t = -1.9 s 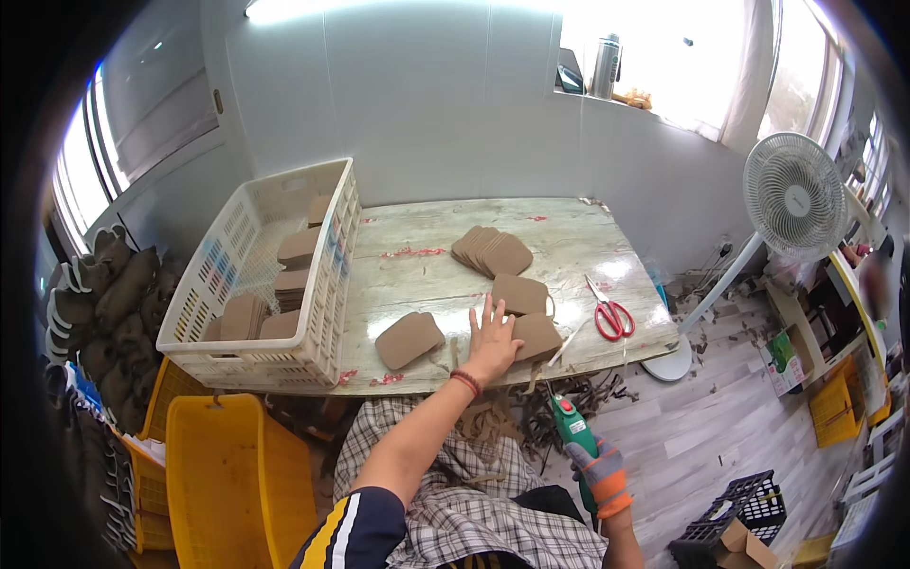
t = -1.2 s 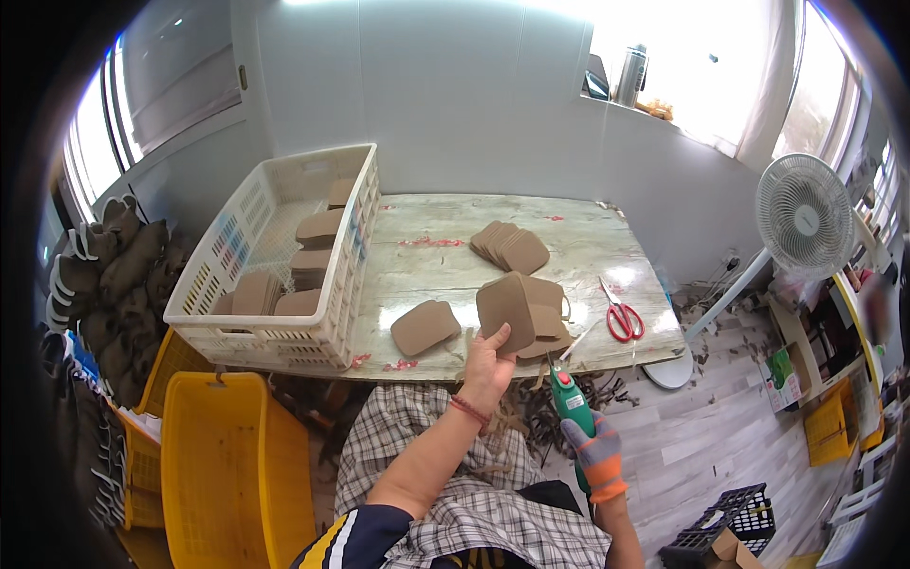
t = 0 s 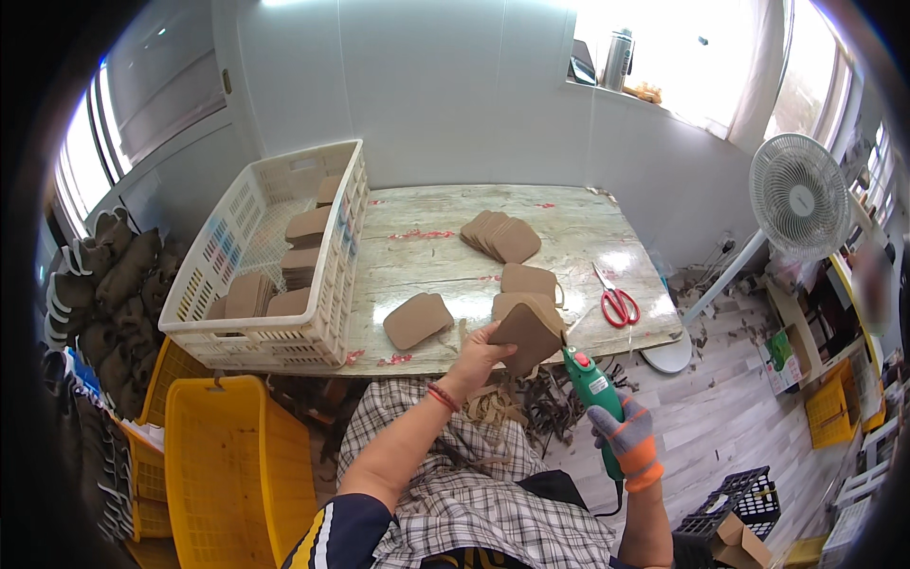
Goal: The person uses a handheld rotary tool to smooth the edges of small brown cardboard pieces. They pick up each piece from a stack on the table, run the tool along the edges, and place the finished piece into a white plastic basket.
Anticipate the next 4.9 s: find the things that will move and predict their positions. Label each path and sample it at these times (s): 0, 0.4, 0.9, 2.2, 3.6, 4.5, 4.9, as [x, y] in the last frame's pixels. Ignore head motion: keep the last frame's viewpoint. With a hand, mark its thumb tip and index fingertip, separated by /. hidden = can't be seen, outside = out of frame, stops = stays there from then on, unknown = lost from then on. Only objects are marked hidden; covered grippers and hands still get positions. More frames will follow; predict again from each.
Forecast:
green handheld rotary tool: [593, 390] [580, 400] [578, 402] [561, 415] [576, 408] [569, 395] [567, 382]
brown cardboard piece: [525, 339] [519, 368] [506, 368] [508, 407] [418, 315] stops
brown cardboard piece: [518, 303] [518, 303] [518, 303] [518, 303] [518, 303] [497, 302] [499, 299]
left hand: [515, 350]/[521, 325] [509, 375]/[521, 357] [497, 356]/[493, 344] [512, 399]/[519, 388] [405, 310]/[396, 285] [493, 318]/[484, 302] [499, 315]/[494, 306]
right hand: [589, 411]/[596, 401] [574, 423]/[587, 409] [579, 423]/[583, 417] [561, 439]/[569, 426] [572, 427]/[579, 421] [563, 412]/[573, 406] [560, 402]/[570, 394]

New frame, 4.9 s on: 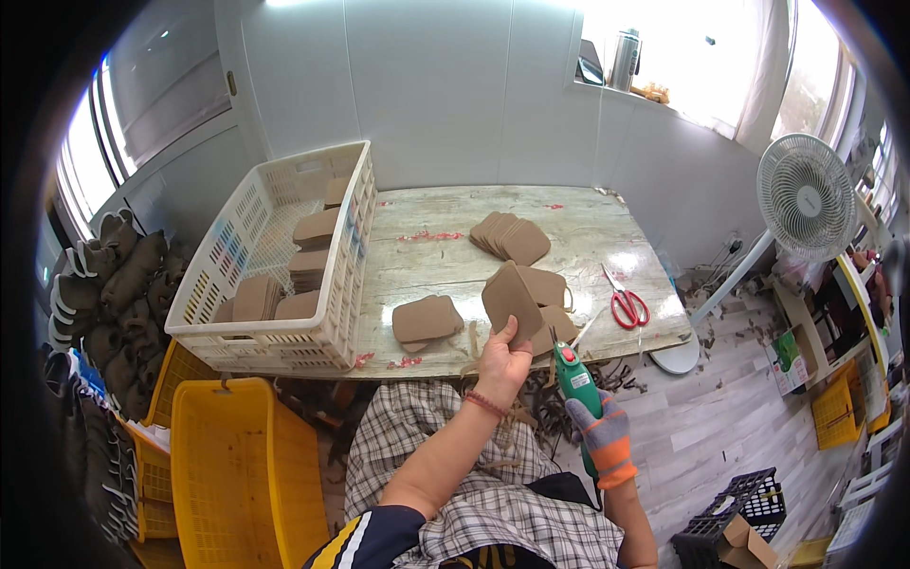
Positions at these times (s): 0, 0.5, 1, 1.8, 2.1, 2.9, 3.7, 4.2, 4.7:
green handheld rotary tool: [577, 384] [582, 377] [598, 369] [587, 402] [588, 407] [570, 420] [589, 401] [577, 406] [552, 437]
brown cardboard piece: [512, 303] [532, 319] [547, 341] [533, 380] [520, 384] [509, 394] [495, 341] [501, 350] [465, 465]
left hand: [508, 318]/[503, 308] [531, 331]/[530, 319] [549, 358]/[548, 334] [518, 387]/[532, 368] [509, 381]/[517, 363] [512, 384]/[514, 373] [486, 336]/[486, 328] [498, 357]/[498, 333] [471, 452]/[477, 428]
right hand: [571, 405]/[580, 397] [574, 398]/[584, 390] [588, 389]/[597, 382] [582, 423]/[592, 410] [587, 425]/[591, 420] [572, 440]/[575, 434] [588, 419]/[592, 414] [571, 427]/[582, 417] [546, 458]/[560, 441]

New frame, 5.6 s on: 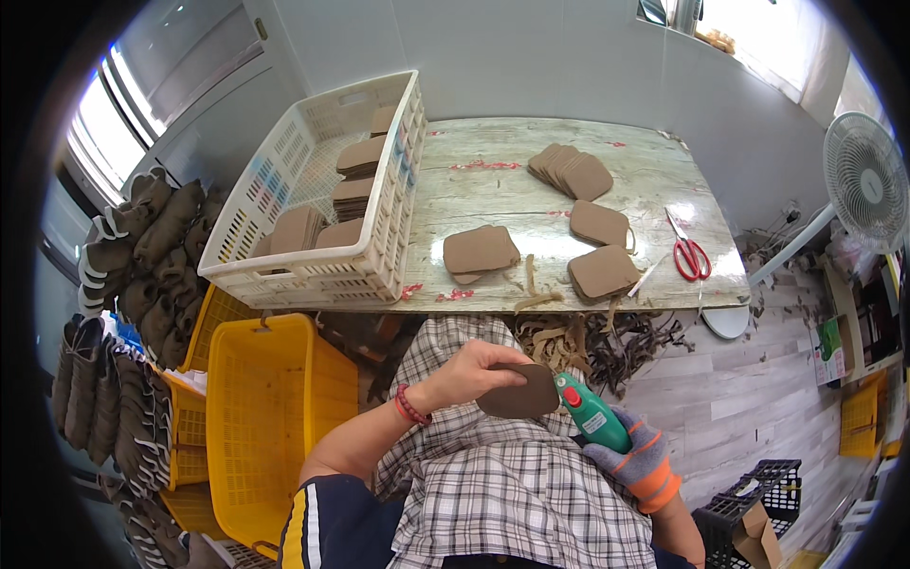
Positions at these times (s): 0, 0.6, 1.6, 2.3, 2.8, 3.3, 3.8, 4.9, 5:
green handheld rotary tool: [593, 418] [609, 405] [624, 386] [641, 383] [636, 342] [641, 319] [664, 329] [645, 361] [644, 361]
brown cardboard piece: [519, 391] [514, 380] [469, 247] stops
brown cardboard piece: [603, 270] [603, 270] [603, 270] [604, 269] [557, 238] [584, 255] [602, 274] [574, 313] [573, 312]
left hand: [519, 382]/[535, 370] [521, 373]/[534, 362] [452, 250]/[421, 230] [589, 284]/[578, 250] [561, 258]/[549, 243] [582, 274]/[575, 250] [592, 294]/[592, 268] [560, 306]/[560, 292] [558, 303]/[557, 289]
right hand: [586, 452]/[609, 409] [601, 440]/[620, 400] [618, 416]/[631, 397] [630, 407]/[642, 397] [628, 361]/[639, 350] [633, 341]/[642, 331] [653, 353]/[660, 342] [643, 387]/[646, 378] [642, 388]/[645, 378]

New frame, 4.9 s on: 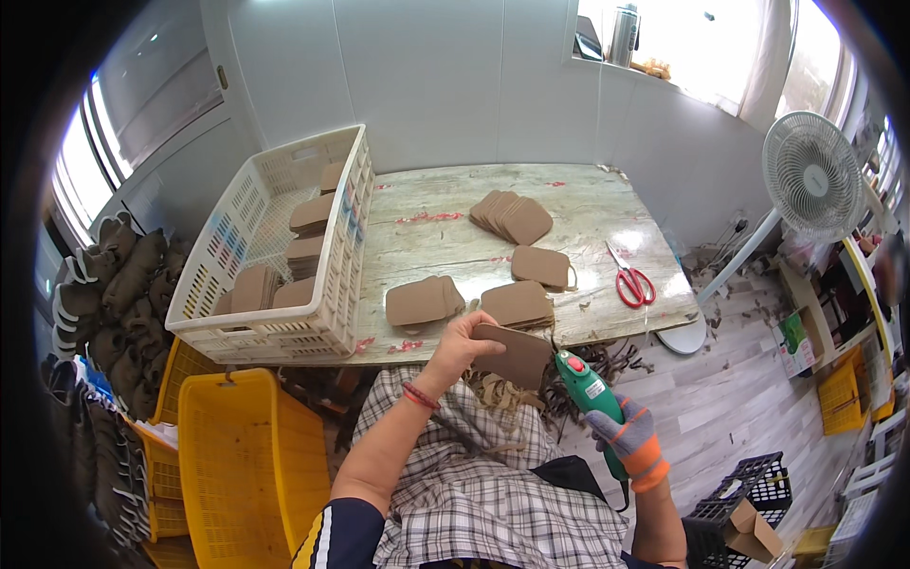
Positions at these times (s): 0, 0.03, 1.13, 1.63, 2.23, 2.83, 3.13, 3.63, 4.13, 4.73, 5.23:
green handheld rotary tool: [590, 391] [589, 392] [569, 405] [586, 393] [590, 400] [580, 396] [585, 378] [598, 369] [621, 370] [602, 402] [598, 399]
brown cardboard piece: [512, 356] [511, 355] [512, 393] [428, 293] [419, 302] stops
brown cardboard piece: [513, 302] [513, 302] [513, 302] [513, 302] [513, 302] [525, 306] [514, 292] [538, 299] [571, 339] [546, 363] [525, 370]
left hand: [504, 349]/[502, 335] [501, 346]/[499, 333] [518, 386]/[521, 376] [417, 297]/[409, 287] [423, 282]/[413, 258] [508, 315]/[491, 307] [511, 306]/[503, 297] [537, 316]/[535, 301] [558, 355]/[559, 334] [527, 370]/[538, 351] [512, 362]/[510, 346]
right hand: [591, 415]/[595, 406] [590, 416]/[594, 407] [571, 430]/[575, 418] [583, 417]/[588, 406] [588, 418]/[593, 412] [578, 418]/[586, 412] [580, 400]/[589, 392] [589, 392]/[599, 383] [614, 391]/[620, 383] [598, 426]/[610, 411] [598, 422]/[602, 411]

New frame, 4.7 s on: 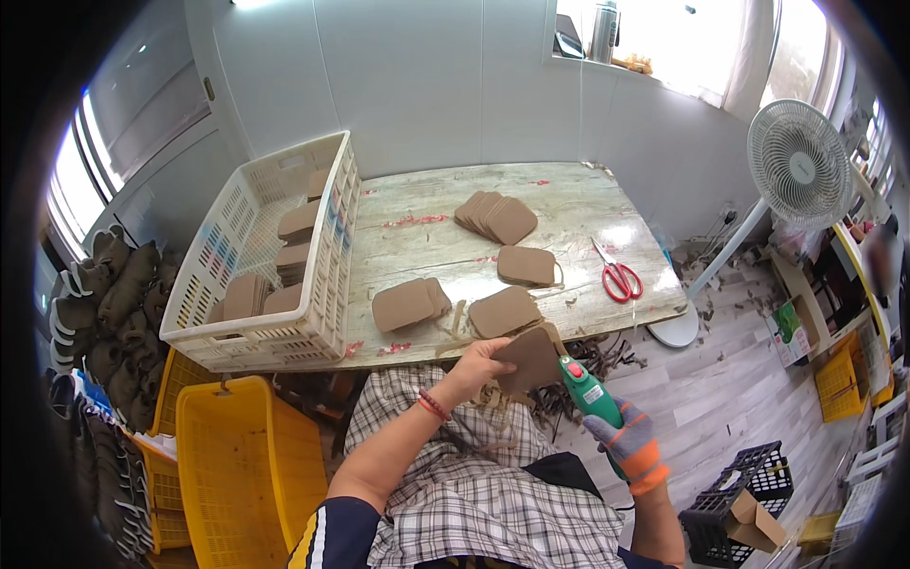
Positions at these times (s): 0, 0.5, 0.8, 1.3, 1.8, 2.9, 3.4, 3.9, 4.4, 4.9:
green handheld rotary tool: [590, 397] [586, 394] [580, 400] [569, 407] [555, 388] [581, 389] [575, 392] [585, 372] [593, 366] [610, 355]
brown cardboard piece: [528, 360] [509, 368] [501, 363] [501, 380] [511, 403] [400, 304] stops
brown cardboard piece: [503, 312] [503, 312] [503, 312] [503, 312] [503, 312] [503, 312] [512, 312] [500, 280] [534, 282] [563, 320]
left hand: [514, 368]/[525, 349] [498, 360]/[497, 345] [492, 346]/[493, 336] [503, 366]/[507, 357] [516, 382]/[529, 361] [457, 304]/[446, 278] [497, 321]/[486, 305] [503, 297]/[500, 286] [530, 299]/[532, 289] [558, 334]/[555, 317]
right hand: [587, 421]/[598, 406] [586, 417]/[590, 407] [583, 422]/[586, 419] [571, 429]/[576, 420] [562, 410]/[568, 402] [577, 409]/[586, 406] [570, 411]/[580, 408] [579, 393]/[589, 387] [583, 390]/[595, 379] [601, 376]/[610, 369]

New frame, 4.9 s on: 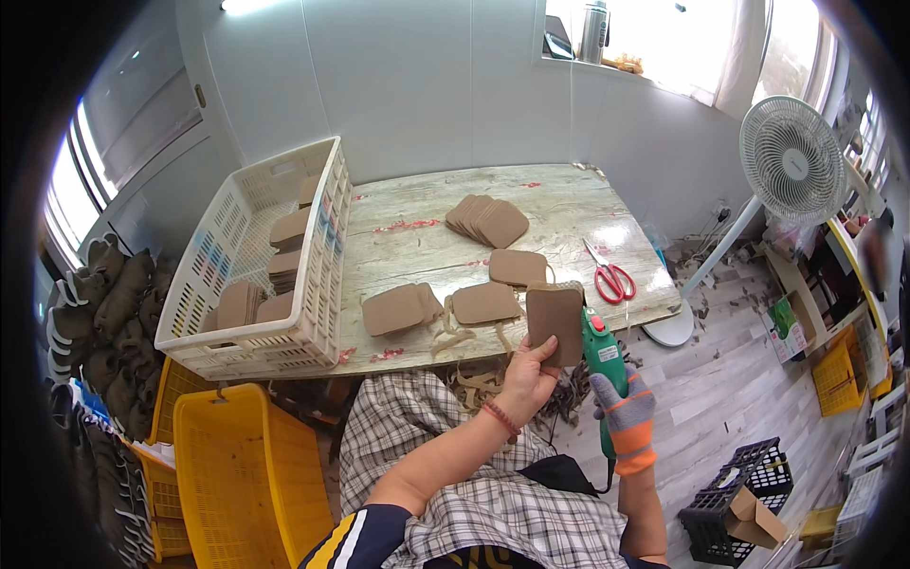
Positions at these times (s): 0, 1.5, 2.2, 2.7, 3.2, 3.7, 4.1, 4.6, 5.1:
green handheld rotary tool: [604, 357] [585, 403] [567, 411] [561, 405] [570, 403] [547, 428] [541, 438] [540, 445] [539, 446]
brown cardboard piece: [555, 324] [504, 366] [497, 378] [506, 406] [455, 422] [464, 432] [457, 416] [460, 419] [459, 431]
left hand: [551, 337]/[549, 320] [496, 357]/[496, 343] [502, 366]/[505, 356] [514, 394]/[527, 375] [477, 422]/[497, 408] [457, 421]/[463, 411] [465, 408]/[470, 396] [468, 405]/[472, 395] [477, 419]/[482, 409]
right hand: [595, 378]/[605, 371] [585, 423]/[587, 420] [569, 433]/[573, 427] [562, 426]/[567, 420] [570, 422]/[575, 417] [547, 455]/[557, 437] [540, 471]/[556, 434] [538, 478]/[557, 439] [536, 480]/[555, 438]

